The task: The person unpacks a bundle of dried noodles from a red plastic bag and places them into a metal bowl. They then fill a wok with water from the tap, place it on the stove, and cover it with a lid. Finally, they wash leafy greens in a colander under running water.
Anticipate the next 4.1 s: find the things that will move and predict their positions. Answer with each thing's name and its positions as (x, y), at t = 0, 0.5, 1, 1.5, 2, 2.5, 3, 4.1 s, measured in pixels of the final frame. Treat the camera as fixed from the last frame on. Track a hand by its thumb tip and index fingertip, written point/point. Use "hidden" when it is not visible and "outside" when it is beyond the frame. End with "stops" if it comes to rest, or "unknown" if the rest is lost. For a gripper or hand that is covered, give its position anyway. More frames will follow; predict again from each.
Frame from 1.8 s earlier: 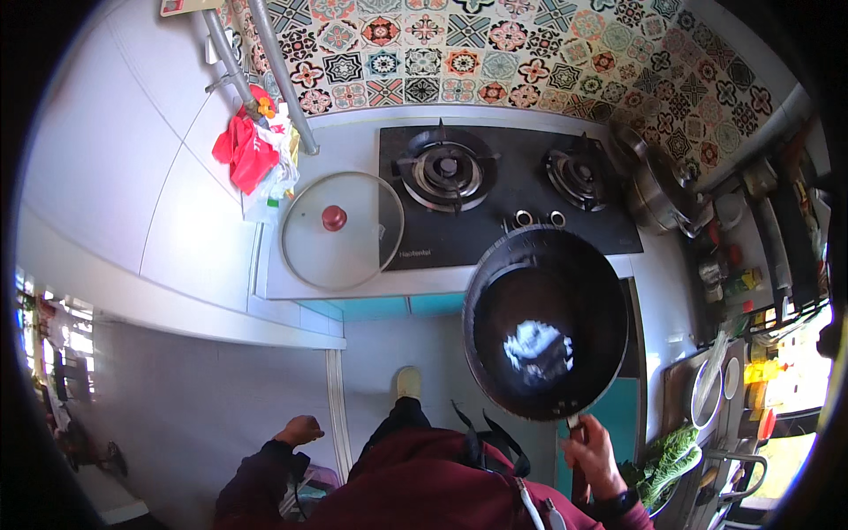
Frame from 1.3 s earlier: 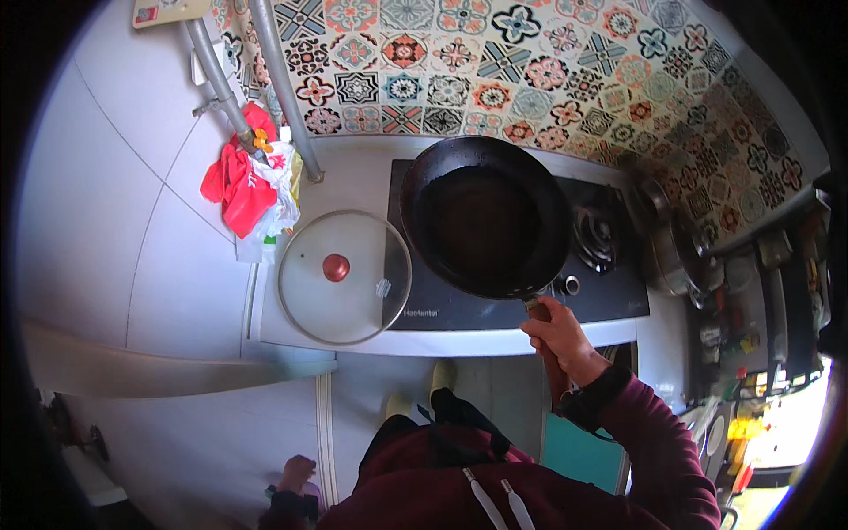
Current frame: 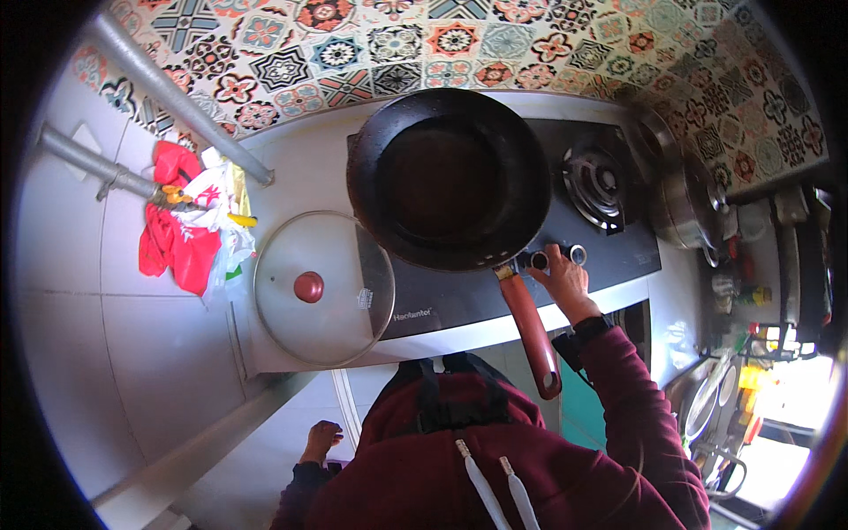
glass lid with red knob: (322, 288) (322, 288) (322, 288) (322, 288) (321, 291) (321, 313) (380, 226) (451, 174)
left hand: (338, 428)/(338, 427) (361, 429)/(362, 429) (374, 438)/(374, 439) (366, 425)/(365, 426) (323, 281)/(311, 267) (319, 314)/(310, 300) (360, 217)/(357, 184) (451, 155)/(447, 131)
right hand: (532, 270)/(549, 254) (530, 270)/(544, 250) (548, 267)/(532, 259) (557, 264)/(549, 259) (562, 258)/(551, 248) (585, 281)/(577, 262) (560, 373)/(561, 370) (533, 412)/(530, 408)

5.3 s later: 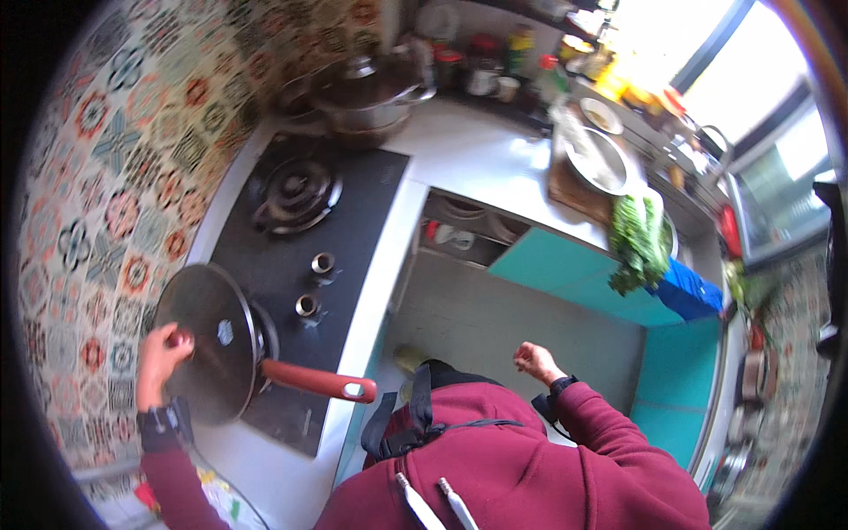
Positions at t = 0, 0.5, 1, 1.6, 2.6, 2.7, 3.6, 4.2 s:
metal bowl: (596, 160) (596, 160) (596, 160) (597, 161) (502, 149) stops
bundle of dried noodles: (583, 146) (583, 146) (583, 146) (584, 145) (466, 166) (462, 164) (488, 151) (482, 156)
left hand: (188, 348)/(176, 330) (182, 339)/(172, 339) (338, 197)/(341, 162) (551, 232)/(556, 216) (467, 170)/(465, 156) (464, 166)/(462, 153) (499, 150)/(504, 143) (556, 191)/(555, 192)
right hand: (515, 362)/(517, 361) (541, 413)/(539, 415) (592, 301)/(586, 299) (582, 193)/(577, 192) (516, 186)/(510, 188) (516, 178)/(510, 186) (605, 249)/(599, 246) (611, 307)/(607, 304)

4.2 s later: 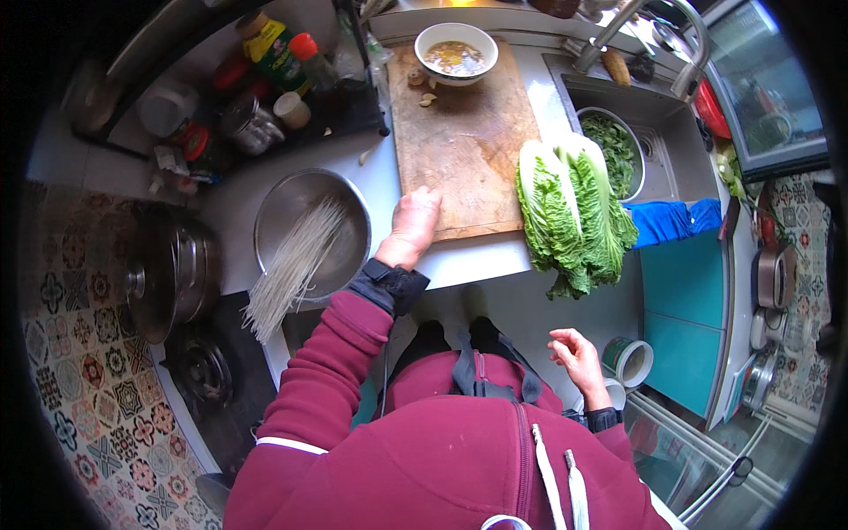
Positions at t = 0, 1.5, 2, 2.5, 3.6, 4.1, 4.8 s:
blue cloth: (669, 220) (669, 220) (674, 217) (735, 214) (429, 192) (399, 208) (461, 185)
bunch of napa cabbage: (572, 215) (572, 215) (572, 215) (572, 215) (572, 215) (558, 223) (558, 224)
left hand: (433, 205)/(433, 206) (603, 217)/(622, 196) (645, 241)/(649, 233) (719, 207)/(716, 204) (416, 195)/(408, 157) (418, 216)/(406, 192) (454, 179)/(439, 148)
right hand: (554, 344)/(550, 335) (699, 259)/(707, 258) (715, 258)/(720, 255) (730, 271)/(739, 266) (618, 237)/(605, 222) (597, 202)/(610, 176) (587, 201)/(602, 166)

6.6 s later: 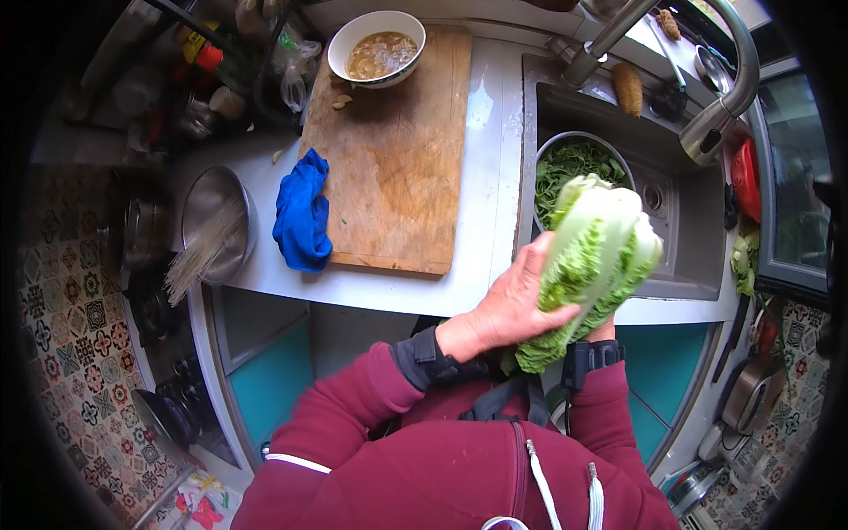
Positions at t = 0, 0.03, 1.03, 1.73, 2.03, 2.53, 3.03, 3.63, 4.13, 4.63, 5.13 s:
blue cloth: (303, 212) (303, 212) (323, 193) (396, 147) (397, 143) (273, 270) (393, 287) (471, 255) (486, 130) (467, 46) (508, 86)
bunch of napa cabbage: (587, 269) (592, 272) (569, 351) hidden hidden hidden hidden hidden hidden hidden hidden
left hand: (570, 309)/(552, 229) (574, 313)/(556, 231) (334, 233)/(308, 198) (382, 180)/(374, 142) (384, 178)/(379, 147) (278, 292)/(265, 267) (417, 309)/(402, 282) (481, 256)/(437, 229) (494, 126)/(460, 104) (470, 49)/(458, 32) (497, 87)/(502, 72)
right hand: (622, 263)/(580, 238) (623, 267)/(582, 241) (588, 350)/(541, 345) unknown

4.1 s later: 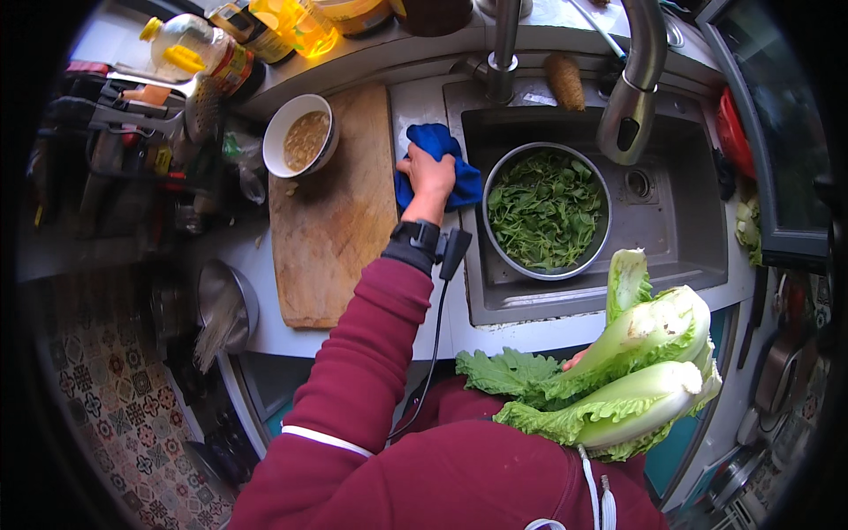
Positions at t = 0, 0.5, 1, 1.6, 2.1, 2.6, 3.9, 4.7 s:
blue cloth: (439, 167) (397, 90) (449, 117) (437, 102) (461, 227) (530, 326) (643, 281) (717, 248)
left hand: (448, 159)/(412, 145) (403, 89)/(391, 74) (443, 118)/(446, 98) (427, 111)/(439, 89) (459, 247)/(472, 221) (522, 350)/(544, 319) (637, 296)/(651, 311) (707, 242)/(715, 248)

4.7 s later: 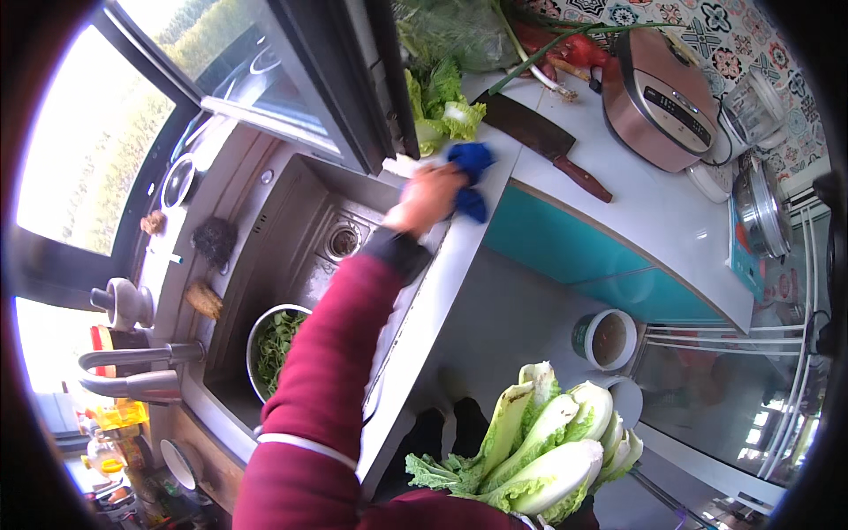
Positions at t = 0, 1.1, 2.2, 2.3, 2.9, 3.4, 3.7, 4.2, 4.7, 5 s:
blue cloth: (465, 178) (256, 486) outside outside stops
metal basin of leafy greens: (278, 350) (278, 350) (278, 350) (278, 350) (278, 350) (278, 350) (278, 350) (355, 321) (383, 284) (382, 279)
left hand: (444, 196)/(459, 184) (249, 496)/(232, 463) outside (335, 511)/(304, 499) (357, 494)/(289, 494) (365, 453)/(332, 436) (351, 426)/(298, 420) (357, 449)/(305, 435) (395, 332)/(368, 324) (360, 287)/(329, 287)

